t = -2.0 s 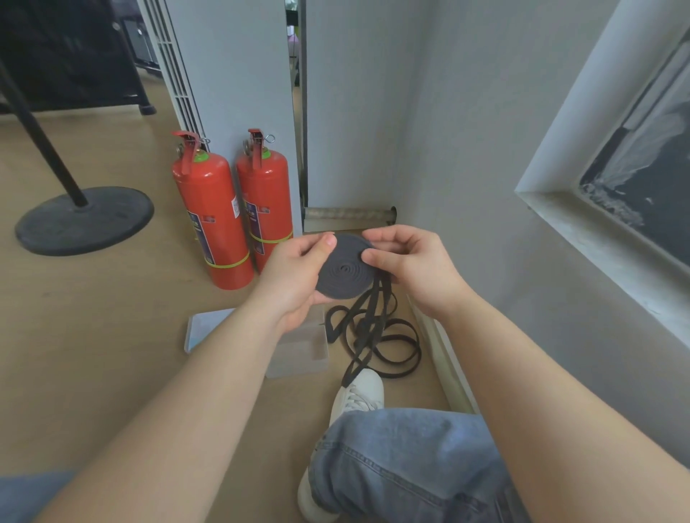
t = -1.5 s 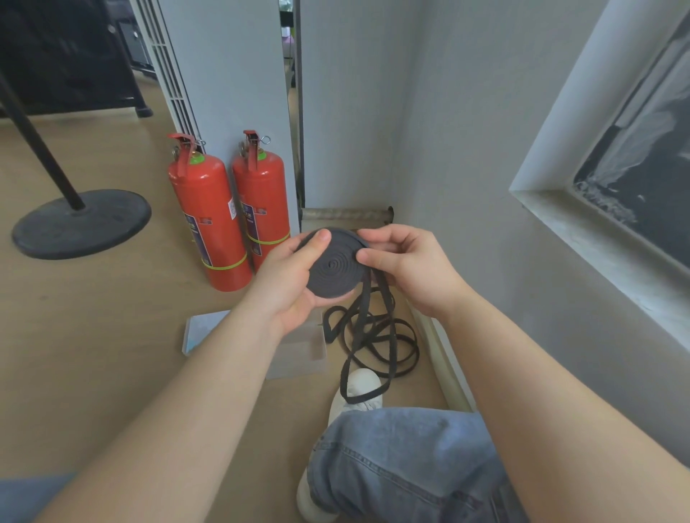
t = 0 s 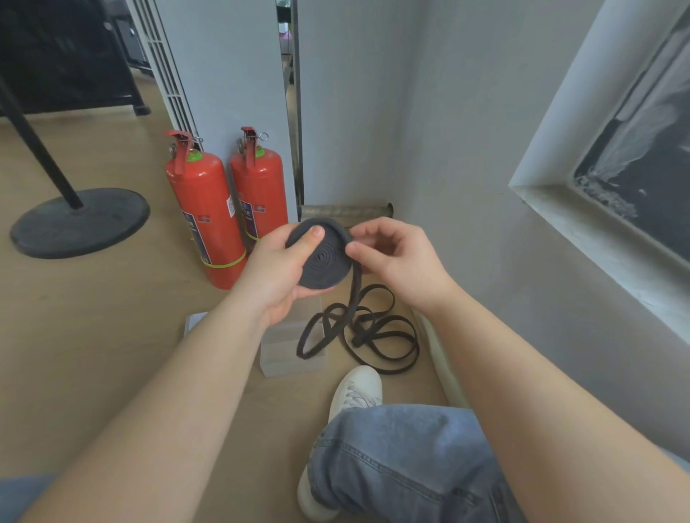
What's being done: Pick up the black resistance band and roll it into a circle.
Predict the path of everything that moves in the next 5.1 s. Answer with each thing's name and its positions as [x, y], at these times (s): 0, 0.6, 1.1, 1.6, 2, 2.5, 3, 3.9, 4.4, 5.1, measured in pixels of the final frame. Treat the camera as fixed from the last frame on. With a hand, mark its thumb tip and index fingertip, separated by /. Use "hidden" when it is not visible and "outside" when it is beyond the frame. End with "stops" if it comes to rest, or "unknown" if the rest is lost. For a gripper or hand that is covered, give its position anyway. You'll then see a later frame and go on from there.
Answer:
black resistance band (large coil): [322, 257] [330, 264] [332, 259] [333, 267] [324, 255] [331, 278] [335, 274] [331, 263] [333, 276] [335, 282]
left hand: [320, 228]/[327, 227] [334, 238]/[340, 235] [333, 230]/[338, 227] [337, 233]/[339, 230] [320, 222]/[327, 226] [339, 248]/[345, 242] [328, 237]/[335, 242] [319, 226]/[332, 232] [331, 240]/[338, 241] [337, 243]/[342, 242]
right hand: [346, 247]/[350, 238] [368, 242]/[352, 230] [357, 236]/[350, 224] [354, 250]/[350, 250] [352, 253]/[347, 250] [353, 262]/[347, 259] [351, 250]/[346, 236] [352, 246]/[350, 230] [353, 248]/[348, 234] [346, 254]/[345, 240]

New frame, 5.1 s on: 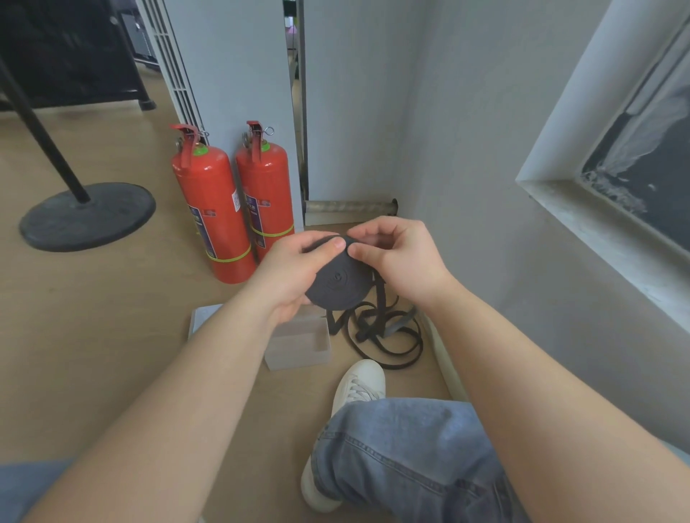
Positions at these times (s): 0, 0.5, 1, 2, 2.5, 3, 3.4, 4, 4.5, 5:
black resistance band (large coil): [340, 275] [344, 277] [344, 275] [339, 270] [310, 261] [304, 264] [315, 263] [340, 279] [344, 271] [339, 278]
left hand: [342, 236]/[347, 236] [344, 240]/[351, 241] [340, 238]/[347, 237] [326, 228]/[335, 231] [287, 224]/[296, 227] [282, 227]/[291, 233] [296, 226]/[307, 229] [338, 238]/[343, 236] [338, 247]/[339, 230] [341, 246]/[339, 228]
right hand: [351, 247]/[350, 233] [349, 247]/[347, 240] [354, 246]/[345, 241] [358, 239]/[356, 242] [386, 246]/[390, 234] [381, 256]/[378, 240] [383, 254]/[399, 248] [354, 254]/[356, 242] [362, 236]/[365, 231] [357, 255]/[356, 238]

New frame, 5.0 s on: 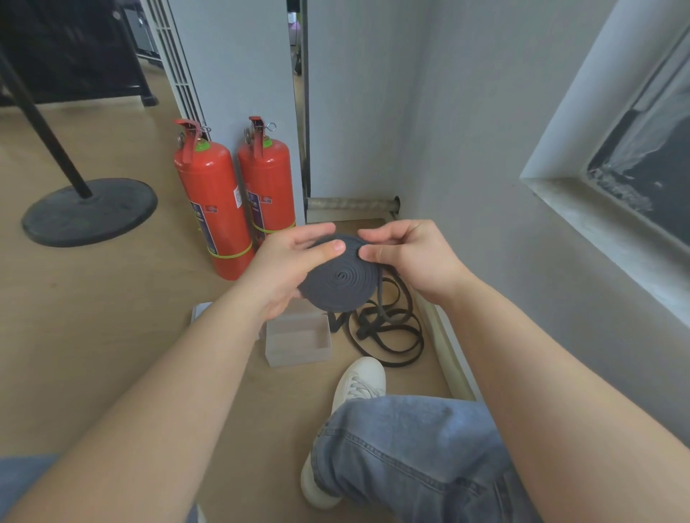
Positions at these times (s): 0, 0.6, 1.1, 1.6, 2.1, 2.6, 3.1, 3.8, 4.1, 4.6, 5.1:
black resistance band (large coil): [341, 275] [330, 285] [312, 255] [286, 275] [295, 331] [294, 336] [294, 333] [296, 334] [299, 335] stops
left hand: [343, 242]/[341, 224] [339, 238]/[343, 240] [303, 225]/[307, 231] [273, 253]/[279, 268] [292, 334]/[278, 322] [294, 351]/[284, 329] [286, 347]/[284, 332] [287, 340]/[290, 327] [287, 343]/[291, 332] [290, 350]/[299, 340] [292, 347]/[289, 337]
right hand: [360, 251]/[358, 235] [353, 255]/[353, 247] [337, 231]/[336, 234] [308, 263]/[305, 265] [309, 331]/[308, 328] [306, 334]/[308, 334] [295, 347]/[300, 333] [302, 347]/[307, 340] [310, 339]/[307, 341] stops

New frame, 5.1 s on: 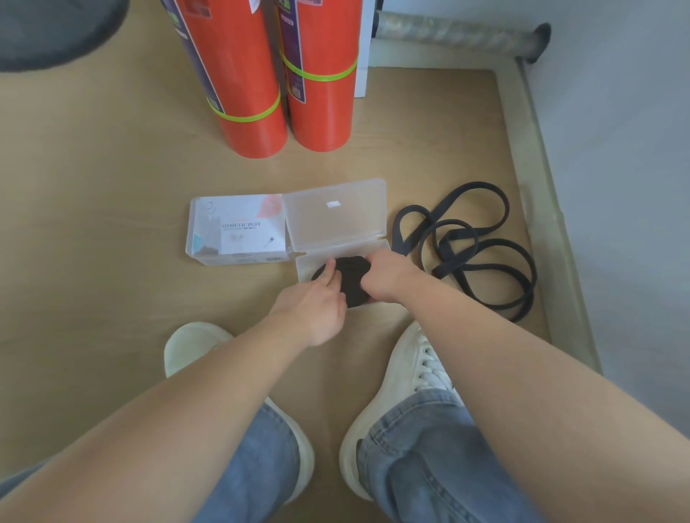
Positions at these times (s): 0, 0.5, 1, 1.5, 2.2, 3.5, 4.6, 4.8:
black resistance band (large coil): [349, 279] [338, 275] [352, 272] [356, 259] [353, 247] outside stops
black resistance band: [464, 247] [464, 247] [464, 247] [464, 247] [464, 242] [463, 253] [459, 284] [457, 293]
clear plastic box with open hinged lid: [340, 245] [342, 246] [344, 236] [348, 224] [349, 232] stops
left hand: [341, 289]/[335, 265] [356, 289]/[347, 267] [353, 282]/[328, 271] [309, 282]/[333, 247] [348, 271]/[350, 238] [443, 217]/[437, 170] [435, 256]/[438, 252] [427, 272]/[419, 274]
right hand: [373, 282]/[365, 278] [357, 281]/[366, 269] [366, 280]/[370, 283] [394, 279]/[372, 265] [442, 291]/[436, 247] [471, 203]/[479, 198] [462, 245]/[459, 243] [453, 259]/[446, 266]

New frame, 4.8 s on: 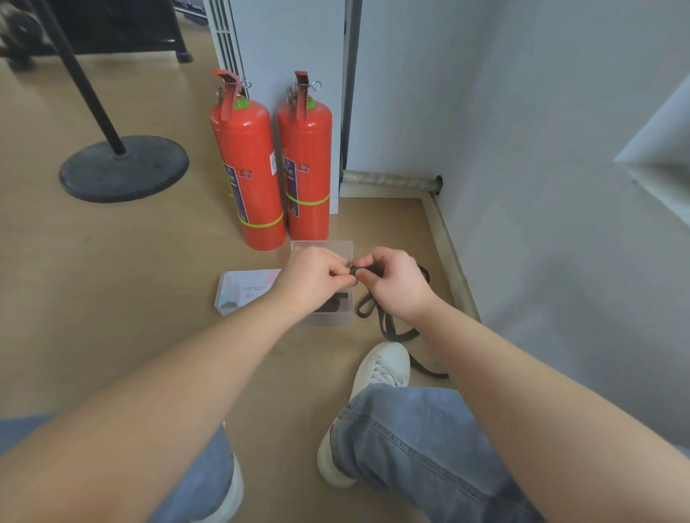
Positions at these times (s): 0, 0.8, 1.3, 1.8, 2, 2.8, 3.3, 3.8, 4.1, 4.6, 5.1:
black resistance band: [375, 298] [370, 293] [362, 293] [370, 288] [372, 285] [373, 284] [367, 268] [364, 279] [371, 277] [364, 273] [361, 274]
left hand: [351, 276]/[349, 279] [354, 271]/[350, 257] [347, 289]/[347, 292] [352, 260]/[360, 257] [352, 260]/[359, 257] [357, 263]/[355, 259] [352, 254]/[350, 250] [366, 272]/[357, 272] [365, 273]/[367, 269] [355, 265]/[359, 260] [355, 260]/[359, 255]
right hand: [359, 267]/[353, 266] [359, 277]/[358, 263] [352, 289]/[342, 286] [360, 266]/[358, 250] [360, 266]/[362, 255] [363, 279]/[366, 262] [357, 267]/[353, 266] [367, 275]/[368, 278] [352, 284]/[346, 272] [352, 280]/[353, 270] [349, 281]/[347, 271]

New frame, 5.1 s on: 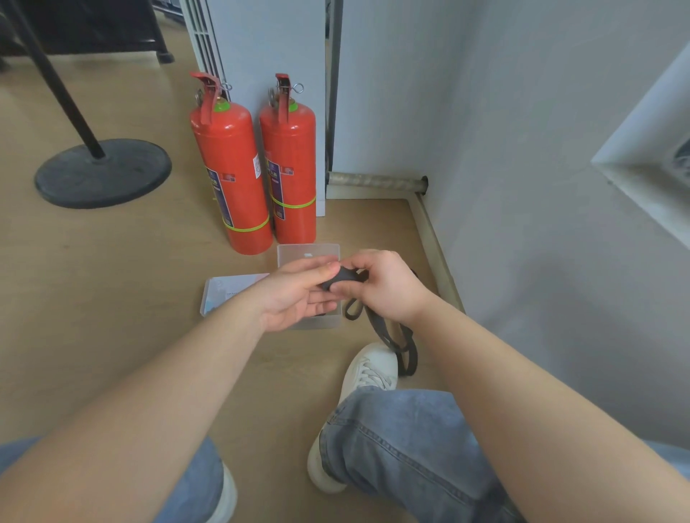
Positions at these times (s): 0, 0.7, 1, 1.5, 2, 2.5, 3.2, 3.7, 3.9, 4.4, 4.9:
black resistance band: [345, 278] [343, 277] [345, 279] [345, 283] [345, 278] [339, 269] [345, 265] [355, 255] [361, 260] [363, 239] [363, 257]
left hand: [339, 265]/[343, 258] [341, 270]/[344, 266] [344, 272]/[343, 274] [347, 271]/[342, 281] [343, 268]/[344, 265] [333, 270]/[340, 263] [341, 270]/[343, 253] [354, 259]/[358, 240] [367, 261]/[366, 255] [351, 231]/[361, 222] [365, 254]/[366, 237]
right hand: [334, 285]/[331, 276] [340, 283]/[337, 276] [339, 287]/[334, 277] [336, 287]/[338, 281] [340, 287]/[343, 283] [344, 276]/[343, 266] [350, 266]/[348, 272] [360, 253]/[363, 265] [363, 260]/[368, 263] [375, 236]/[363, 228] [368, 255]/[369, 263]

